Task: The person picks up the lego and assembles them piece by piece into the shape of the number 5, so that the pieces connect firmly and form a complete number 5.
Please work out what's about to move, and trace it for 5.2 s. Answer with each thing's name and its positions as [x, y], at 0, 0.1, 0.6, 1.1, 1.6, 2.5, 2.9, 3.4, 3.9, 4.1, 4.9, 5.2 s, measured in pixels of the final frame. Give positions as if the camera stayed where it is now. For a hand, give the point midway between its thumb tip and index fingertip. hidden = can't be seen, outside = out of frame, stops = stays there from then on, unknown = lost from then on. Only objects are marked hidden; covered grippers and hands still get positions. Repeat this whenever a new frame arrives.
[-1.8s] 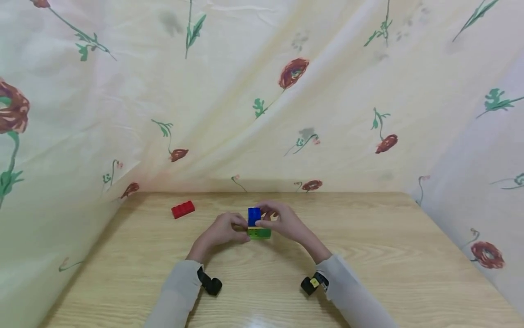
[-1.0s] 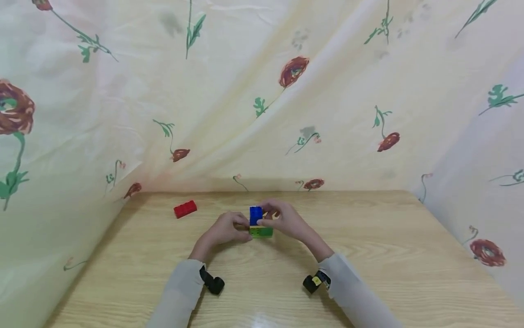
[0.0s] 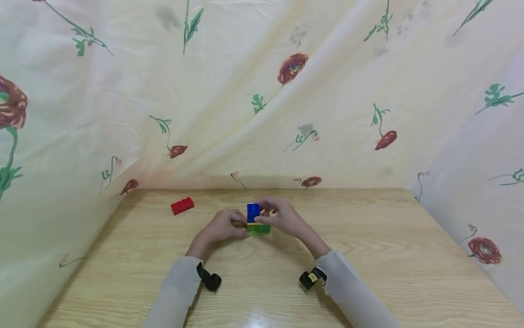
red flat lego brick: [183, 206] [183, 206] [183, 206] [183, 206] [183, 206] [183, 206] [183, 206] [183, 206] [183, 205] [183, 205] [233, 184] [255, 185]
left hand: [259, 232] [259, 232] [259, 231] [259, 231] [259, 231] [241, 208] [194, 192] [185, 205] [185, 208] [185, 208] [233, 188] [255, 191]

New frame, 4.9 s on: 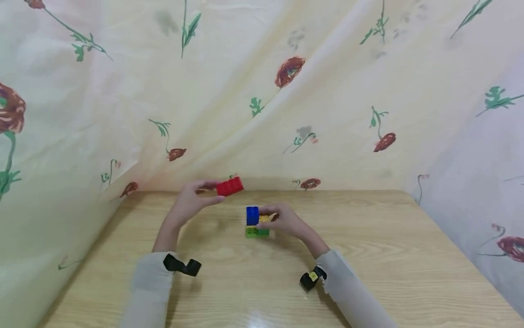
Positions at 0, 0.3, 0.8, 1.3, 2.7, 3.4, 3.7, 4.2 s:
red flat lego brick: [229, 187] [252, 189] [256, 197] [260, 203] [258, 208] stops
left hand: [231, 191] [253, 193] [258, 200] [262, 205] [260, 209] stops

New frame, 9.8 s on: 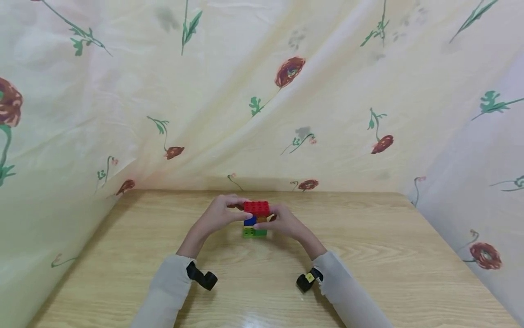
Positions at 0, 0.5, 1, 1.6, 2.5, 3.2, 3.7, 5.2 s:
right hand: [262, 222] [263, 224] [262, 223] [262, 222] [269, 222] [274, 221] stops

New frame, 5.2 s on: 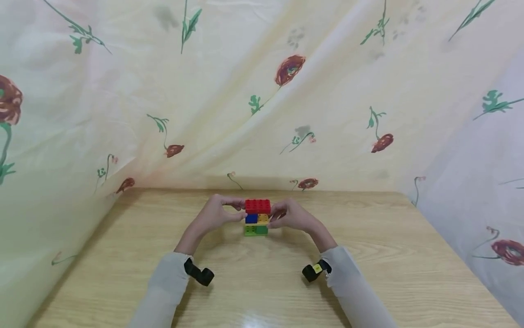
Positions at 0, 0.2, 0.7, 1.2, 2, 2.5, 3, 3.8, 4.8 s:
red flat lego brick: [258, 206] [258, 206] [258, 204] [257, 198] [254, 194] [253, 195] [253, 199] [253, 203] [252, 206]
left hand: [256, 210] [256, 209] [256, 208] [253, 202] [250, 198] [250, 200] [251, 203] [251, 208] [251, 211]

